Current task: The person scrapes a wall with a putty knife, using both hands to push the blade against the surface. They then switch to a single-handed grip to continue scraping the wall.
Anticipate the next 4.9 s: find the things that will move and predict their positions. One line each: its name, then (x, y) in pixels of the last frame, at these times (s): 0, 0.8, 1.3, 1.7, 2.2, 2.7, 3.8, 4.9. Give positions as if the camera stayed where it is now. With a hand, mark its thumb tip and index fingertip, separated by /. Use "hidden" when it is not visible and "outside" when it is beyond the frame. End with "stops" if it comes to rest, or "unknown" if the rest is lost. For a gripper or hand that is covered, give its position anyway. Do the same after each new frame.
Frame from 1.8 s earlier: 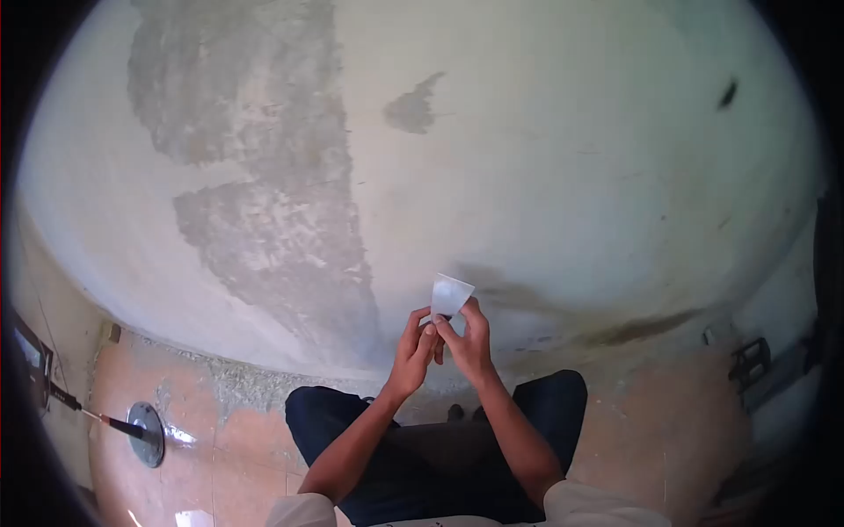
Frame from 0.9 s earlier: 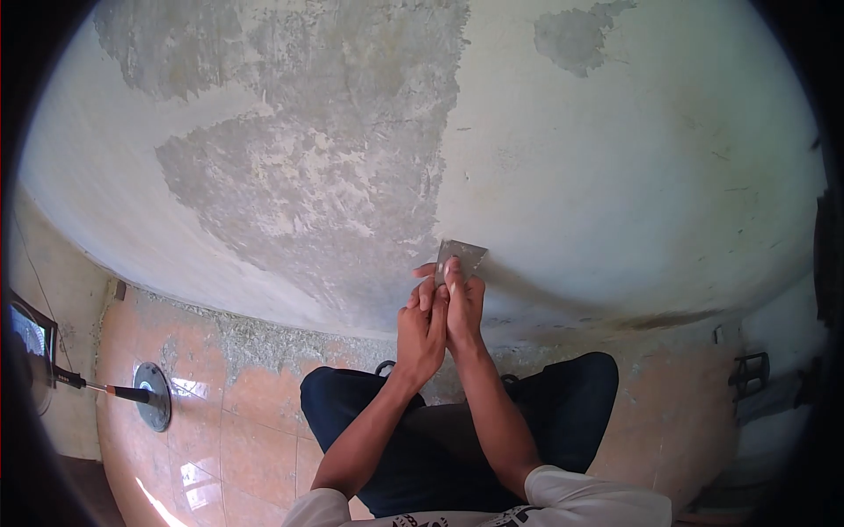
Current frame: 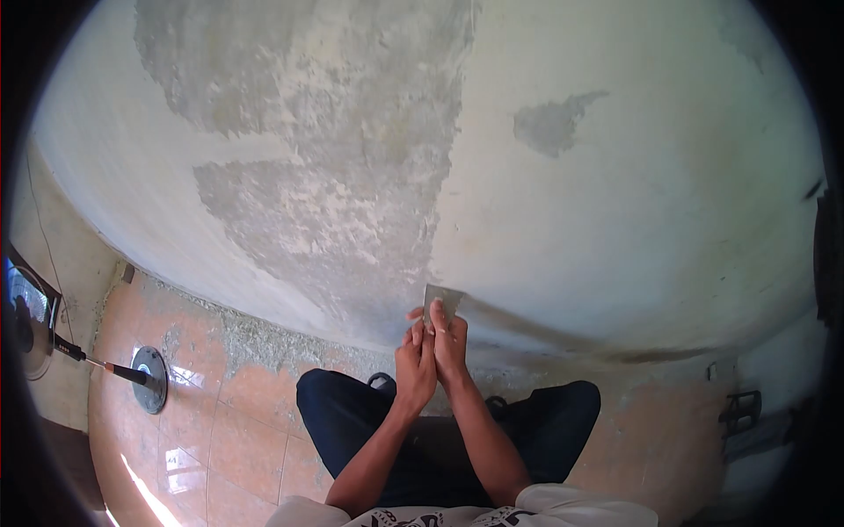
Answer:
metal putty knife with yellow handle: (440, 304) (442, 298) (441, 301) (439, 303) (441, 278) (443, 293) (442, 290) (440, 280)
left hand: (428, 327)/(432, 324) (425, 320)/(432, 325) (425, 326)/(430, 331) (424, 320)/(428, 325) (424, 303)/(428, 299) (426, 315)/(430, 318) (424, 313)/(430, 319) (423, 305)/(426, 298)
right hand: (439, 297)/(412, 316) (436, 289)/(418, 315) (437, 297)/(416, 318) (433, 292)/(417, 318) (434, 269)/(417, 301) (436, 283)/(415, 307) (437, 282)/(418, 308) (436, 270)/(418, 301)

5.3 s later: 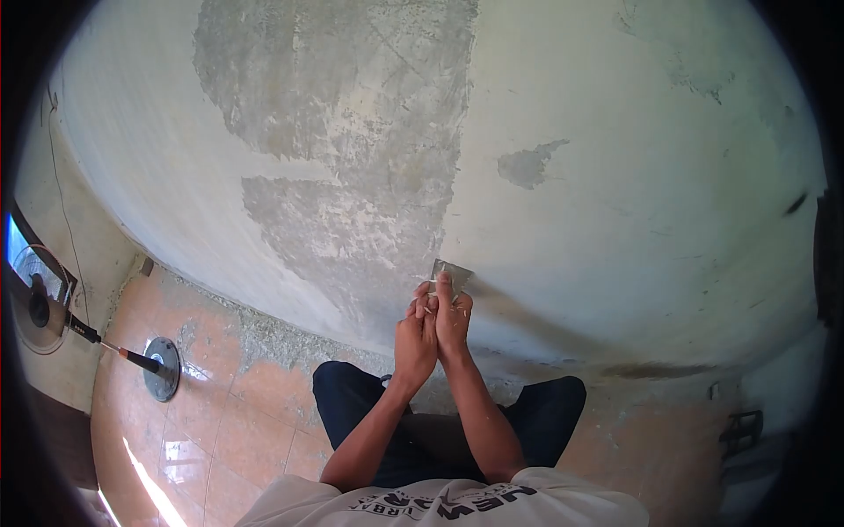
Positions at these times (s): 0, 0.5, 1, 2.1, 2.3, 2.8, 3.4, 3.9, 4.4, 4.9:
metal putty knife with yellow handle: (450, 281) (448, 280) (452, 274) (454, 266) (454, 271) (452, 255) (450, 263) (455, 256) (463, 241) (461, 241)
left hand: (429, 307)/(434, 311) (431, 303)/(436, 296) (430, 298)/(440, 300) (435, 297)/(445, 296) (432, 296)/(441, 290) (428, 285)/(436, 279) (428, 289)/(438, 281) (432, 284)/(441, 280) (433, 271)/(443, 270) (433, 274)/(444, 274)
right hand: (444, 275)/(422, 297) (444, 270)/(424, 296) (445, 264)/(428, 291) (447, 262)/(428, 285) (447, 260)/(427, 284) (446, 244)/(425, 270) (446, 247)/(425, 272) (452, 240)/(426, 265) (456, 224)/(433, 244) (455, 228)/(431, 246)

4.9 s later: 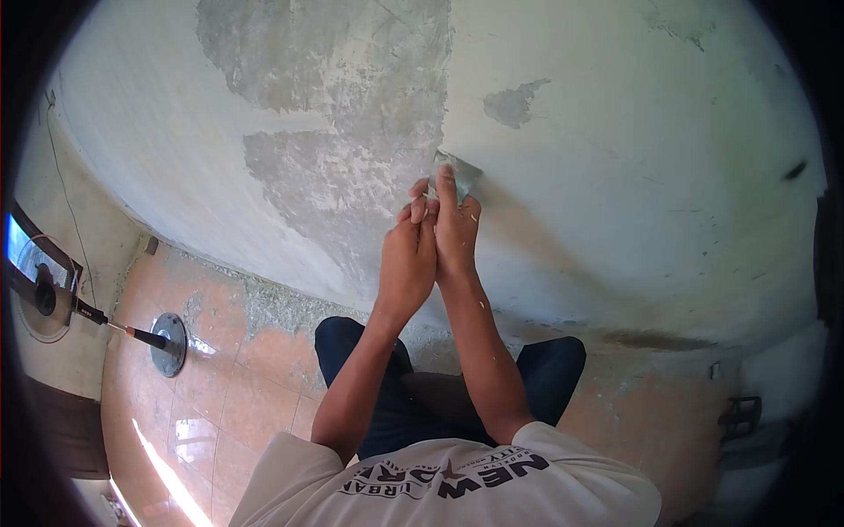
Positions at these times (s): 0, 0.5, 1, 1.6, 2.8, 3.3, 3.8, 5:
metal putty knife with yellow handle: (454, 183) (452, 184) (457, 169) (459, 142) (458, 248) (471, 317) (474, 328) (453, 259)
left hand: (427, 215)/(439, 218) (426, 207)/(433, 208) (428, 197)/(437, 193) (430, 177)/(445, 185) (441, 267)/(441, 265) (440, 314)/(480, 329) (464, 317)/(450, 318) (443, 291)/(456, 306)
right hand: (446, 169)/(424, 187) (446, 162)/(418, 188) (452, 150)/(426, 172) (454, 120)/(424, 138) (454, 237)/(430, 250) (496, 296)/(489, 311) (495, 322)/(506, 302) (455, 259)/(432, 263)

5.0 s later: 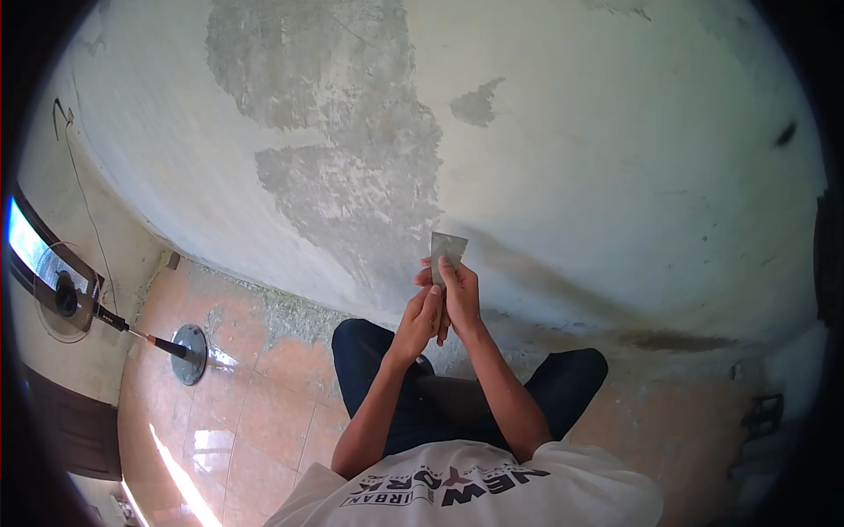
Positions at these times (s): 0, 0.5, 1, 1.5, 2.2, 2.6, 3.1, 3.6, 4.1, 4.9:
metal putty knife with yellow handle: (446, 257) (444, 180) (440, 136) (502, 184) (499, 142) (500, 140) (515, 152) (542, 175) (534, 177) (506, 150)
left hand: (437, 287)/(451, 302) (425, 213)/(442, 226) (421, 175)/(446, 190) (419, 248)/(432, 248) (415, 298)/(417, 294) (414, 299)/(416, 297) (422, 306)/(425, 304) stops
right hand: (447, 256)/(427, 262) (438, 171)/(413, 187) (437, 123)/(404, 141) (499, 150)/(476, 168) (479, 122)/(484, 159) (474, 119)/(484, 157) (502, 135)/(496, 170) (541, 156)/(516, 160) (519, 165)/(519, 170) (476, 137)/(480, 165)

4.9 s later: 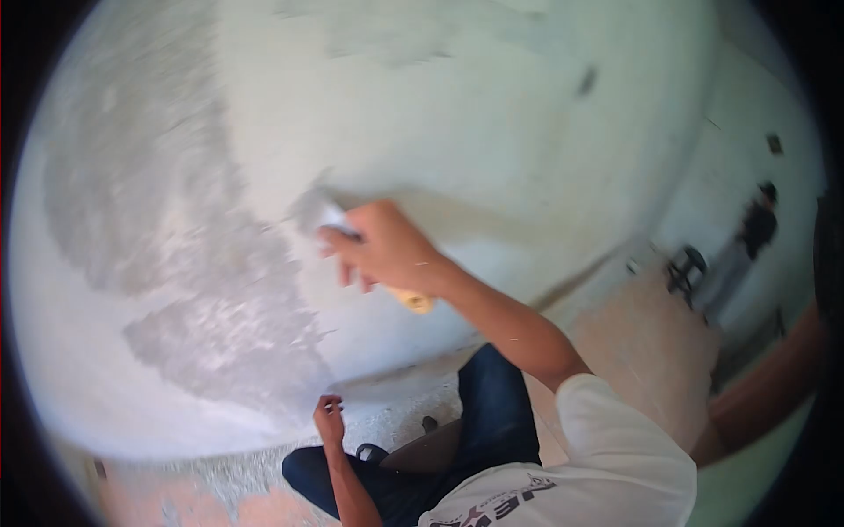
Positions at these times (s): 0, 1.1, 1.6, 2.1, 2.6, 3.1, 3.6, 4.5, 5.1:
metal putty knife with yellow handle: (353, 235) (328, 260) (319, 262) (320, 273) (295, 278) (289, 284) (287, 277) (282, 251) (274, 245)
left hand: (334, 400)/(337, 398) (336, 402)/(340, 400) (343, 403)/(346, 401) (346, 403)/(349, 401) (345, 406)/(347, 404) (334, 414)/(328, 406) (299, 410)/(283, 398) (278, 305)/(251, 262) (265, 301)/(244, 260)
right hand: (325, 236)/(336, 259) (298, 225)/(299, 259) (293, 231)/(293, 262) (286, 240)/(290, 271) (265, 235)/(263, 266) (271, 237)/(262, 262) (272, 230)/(259, 262) (270, 226)/(252, 257) (268, 218)/(239, 246)

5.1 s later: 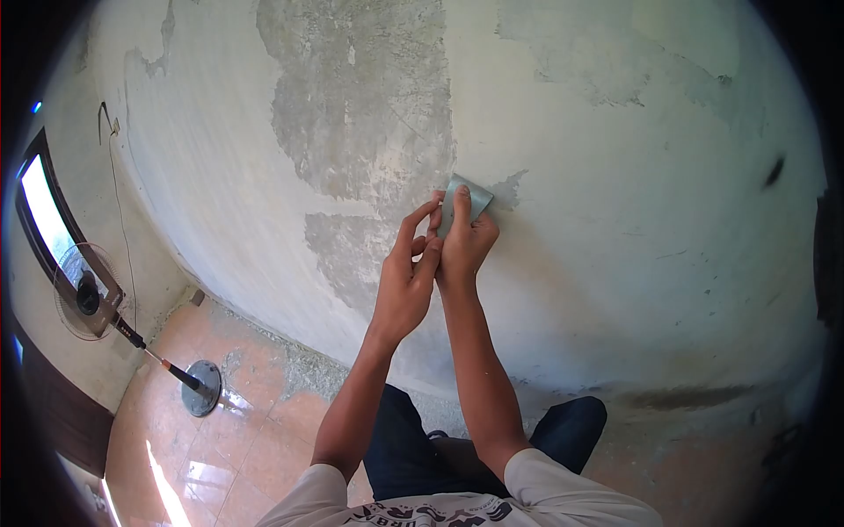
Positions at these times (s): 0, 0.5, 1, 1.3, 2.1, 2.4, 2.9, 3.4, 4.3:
metal putty knife with yellow handle: (462, 208) (466, 210) (464, 205) (468, 206) (457, 164) (471, 284) (476, 389) (479, 357) (476, 246)
left hand: (435, 243)/(434, 208) (445, 245)/(438, 208) (441, 239)/(437, 202) (452, 241)/(447, 205) (432, 201)/(428, 166) (453, 320)/(443, 289) (468, 389)/(476, 393) (473, 377)/(478, 389) (457, 272)/(469, 301)
right hand: (465, 187)/(435, 197) (461, 188)/(443, 205) (464, 182)/(440, 200) (465, 182)/(447, 204) (453, 145)/(434, 164) (465, 274)/(458, 287) (492, 372)/(505, 373) (475, 352)/(460, 361) (475, 238)/(448, 256)

